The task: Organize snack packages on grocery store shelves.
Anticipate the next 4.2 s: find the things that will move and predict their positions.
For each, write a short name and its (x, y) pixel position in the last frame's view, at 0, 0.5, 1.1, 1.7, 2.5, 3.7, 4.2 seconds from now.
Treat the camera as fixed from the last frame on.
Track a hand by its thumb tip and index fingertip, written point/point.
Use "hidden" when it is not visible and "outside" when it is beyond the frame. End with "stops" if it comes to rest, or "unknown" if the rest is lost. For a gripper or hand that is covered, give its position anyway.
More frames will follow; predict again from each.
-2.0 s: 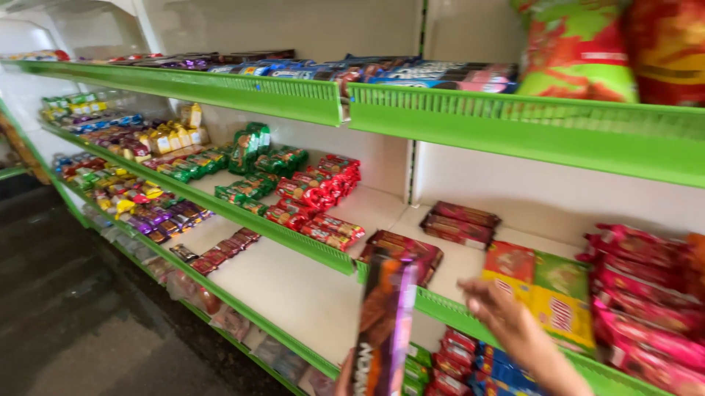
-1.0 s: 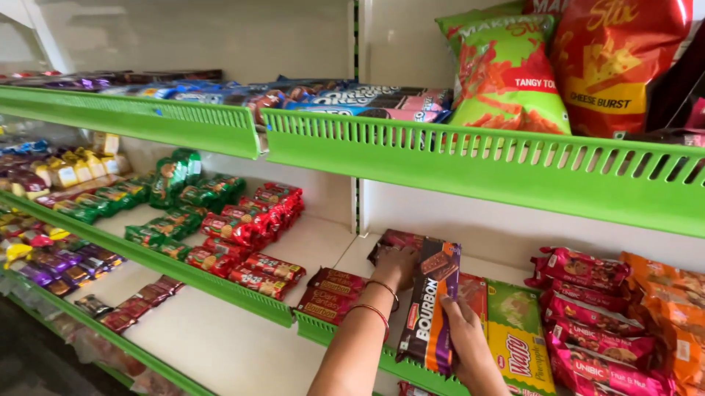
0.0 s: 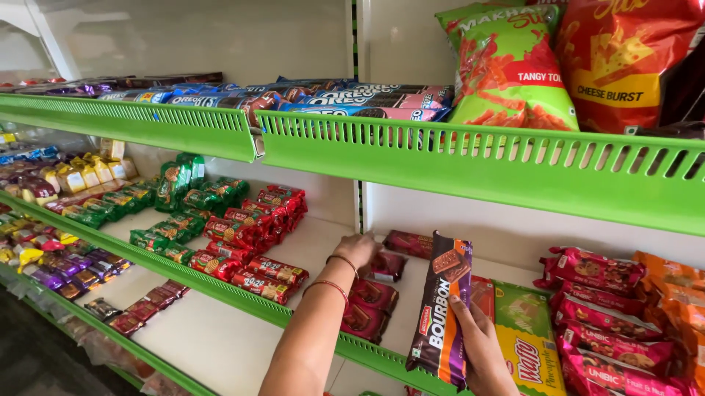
purple and orange Bourbon biscuit pack: (443, 310) (441, 292) (439, 291) (443, 291) (414, 306) stops
maroon biscuit pack: (409, 244) (415, 248) (422, 248) (400, 247) (362, 248) (362, 248) (379, 256)
left hand: (377, 247)/(371, 241) (393, 256)/(407, 235) (413, 244)/(415, 241) (423, 242)/(426, 240) (422, 259)/(422, 259) (435, 299)/(434, 281) (372, 243)/(376, 228)
right hand: (455, 300)/(443, 298) (448, 282)/(444, 289) (448, 282)/(444, 289) (455, 280)/(450, 285) (419, 294)/(436, 294) (480, 366)/(478, 335) (445, 284)/(443, 259)

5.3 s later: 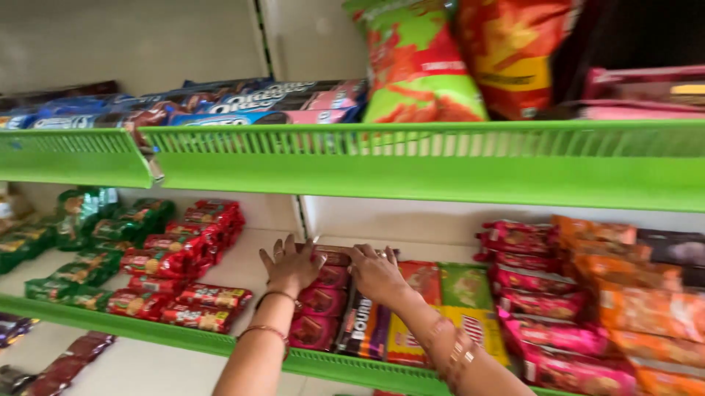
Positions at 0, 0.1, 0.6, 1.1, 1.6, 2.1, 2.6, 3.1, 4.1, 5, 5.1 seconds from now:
maroon biscuit pack: (328, 257) (317, 253) (312, 260) stops
left hand: (324, 256)/(313, 235) (326, 259)/(313, 245) (447, 304)/(420, 271) (480, 338)/(448, 308) (476, 339)/(446, 309) (485, 359)/(452, 312) (484, 356)/(453, 312) (492, 362)/(453, 315) outside outside outside
right hand: (352, 269)/(347, 247) (369, 277)/(363, 255) outside/(588, 360) outside outside outside outside outside outside outside outside

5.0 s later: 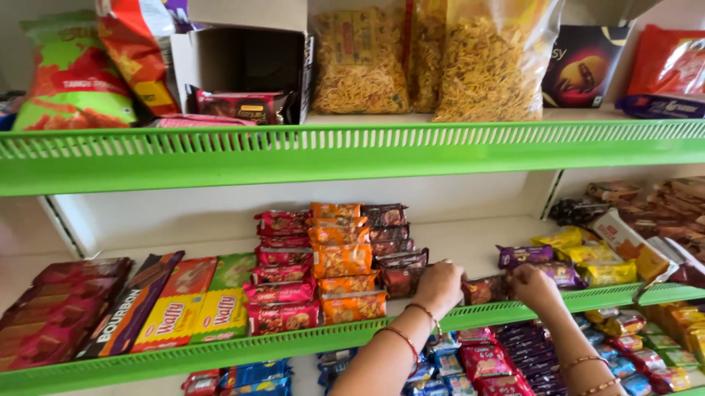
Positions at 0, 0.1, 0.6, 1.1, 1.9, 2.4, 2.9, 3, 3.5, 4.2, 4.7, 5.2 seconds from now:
brown Unibic cookie pack: (402, 282) (402, 282) (419, 281) (438, 264) (484, 269) (474, 274) (471, 274) (470, 273) (477, 270) stops
brown Unibic cookie pack: (401, 261) (401, 261) (401, 261) (401, 261) (401, 261) (401, 261) (409, 273) (410, 269) (471, 241) (477, 259) (470, 258) (470, 258)
brown Unibic cookie pack: (392, 246) (392, 246) (392, 246) (392, 246) (392, 246) (392, 246) (392, 246) (392, 246) (392, 246) (392, 246) (411, 250) (457, 222)
left hand: (458, 283)/(462, 282) (456, 281)/(463, 279) (406, 296)/(405, 273) (434, 290)/(422, 253) (468, 274)/(474, 260) (427, 251)/(432, 243) (392, 273)/(394, 252) (397, 277)/(398, 248) (462, 250)/(459, 230) (430, 251)/(426, 244) (401, 250)/(398, 247) (456, 231)/(450, 214)
right hand: (510, 277)/(516, 276) (512, 282)/(517, 279) (454, 270)/(450, 249) (481, 298)/(477, 286) (495, 278)/(495, 257) (478, 275)/(475, 267) (480, 275)/(476, 265) (481, 274)/(476, 264) (484, 274)/(480, 262) (470, 262)/(468, 252) (468, 257)/(464, 247) (481, 255)/(476, 250)

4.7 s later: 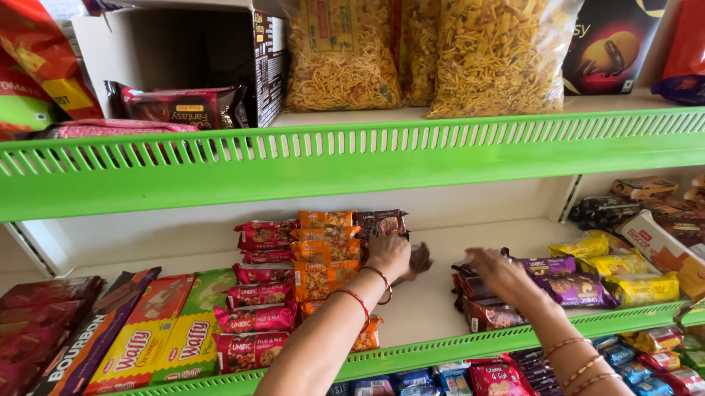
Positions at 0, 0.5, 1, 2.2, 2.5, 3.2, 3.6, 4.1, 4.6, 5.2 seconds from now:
brown Unibic cookie pack: (408, 261) (459, 227) (468, 243) (465, 251) stops
brown Unibic cookie pack: (380, 223) (380, 223) (380, 223) (377, 233) (393, 216) (463, 217) (460, 235) (454, 237) stops
left hand: (400, 257)/(397, 254) (460, 235)/(454, 216) (457, 252)/(457, 239) (405, 301)/(392, 284) (386, 232)/(374, 189) (441, 209)/(445, 203) (438, 231)/(440, 229) (392, 210)/(402, 198) (373, 244)/(376, 236) (392, 243)/(392, 244)
right hand: (474, 265)/(469, 253) (489, 261)/(483, 256) (491, 250)/(482, 232) (396, 237)/(385, 215) (405, 224)/(406, 194) (463, 221)/(465, 191) (472, 232)/(463, 225) (474, 235)/(460, 221) (492, 327)/(486, 298) (490, 273)/(483, 247)

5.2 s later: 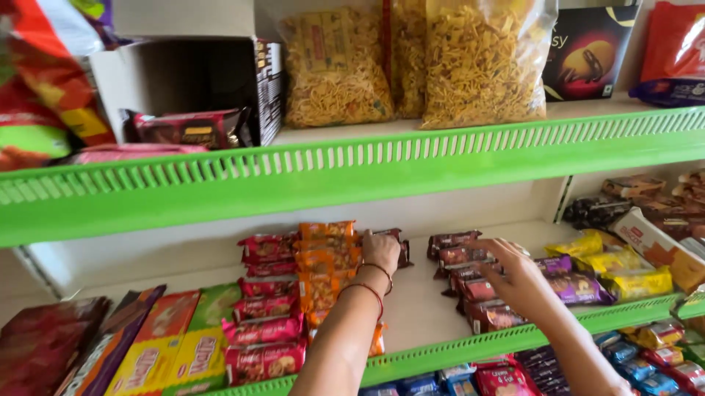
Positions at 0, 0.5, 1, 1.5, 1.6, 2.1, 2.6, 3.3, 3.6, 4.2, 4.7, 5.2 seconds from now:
brown Unibic cookie pack: (383, 239) (409, 235) (447, 212) (486, 209) (482, 215) (469, 216) (478, 212) (445, 208) (436, 220) (451, 222) stops
brown Unibic cookie pack: (399, 255) (399, 255) (399, 255) (399, 255) (399, 255) (399, 255) (399, 255) (399, 255) (399, 255) (391, 236) (443, 213) (514, 258)
left hand: (391, 247)/(390, 248) (406, 239)/(402, 231) (446, 237)/(434, 201) (476, 239)/(464, 198) (470, 242)/(462, 196) (457, 236)/(446, 204) (449, 225)/(440, 198) (418, 215)/(413, 196) (415, 229)/(410, 214) (381, 235)/(375, 233) (427, 234)/(411, 216) (491, 274)/(480, 238)
right hand: (478, 265)/(470, 243) (457, 257)/(448, 240) (473, 245)/(487, 208) (485, 230)/(494, 191) (488, 230)/(495, 190) (483, 222)/(479, 199) (491, 220)/(491, 198) (458, 209)/(461, 203) (449, 222)/(449, 212) (463, 211)/(458, 202) (500, 226)/(494, 204) (523, 254)/(512, 243)

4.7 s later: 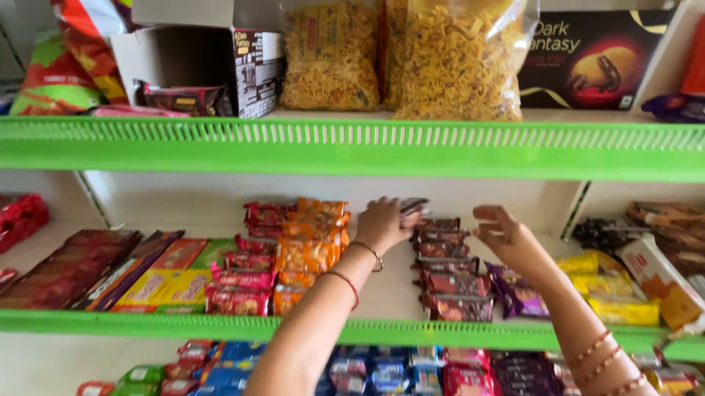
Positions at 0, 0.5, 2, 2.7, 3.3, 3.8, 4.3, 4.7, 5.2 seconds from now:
brown Unibic cookie pack: (409, 211) (470, 263) (463, 283) stops
orange Unibic cookie pack: (290, 300) (290, 300) (290, 300) (318, 305) (371, 309) (358, 307) (358, 307) (388, 307) (387, 307)
orange Unibic cookie pack: (307, 256) (307, 256) (307, 256) (307, 256) (307, 256) (301, 253) (369, 243) (384, 276) (385, 274)
left hand: (409, 232)/(398, 213) (460, 280)/(456, 242) (407, 273)/(390, 239) (304, 311)/(300, 285) (362, 312)/(365, 293) (290, 264)/(286, 227) (342, 273)/(340, 245) (379, 316)/(376, 290) (379, 315)/(371, 286)
right hand: (477, 233)/(476, 211) (498, 265)/(491, 253) (481, 278)/(488, 251) (357, 299)/(353, 289) (407, 286)/(400, 289) (309, 271)/(310, 235) (387, 259)/(385, 226) (402, 287)/(393, 266) (402, 289)/(394, 263)

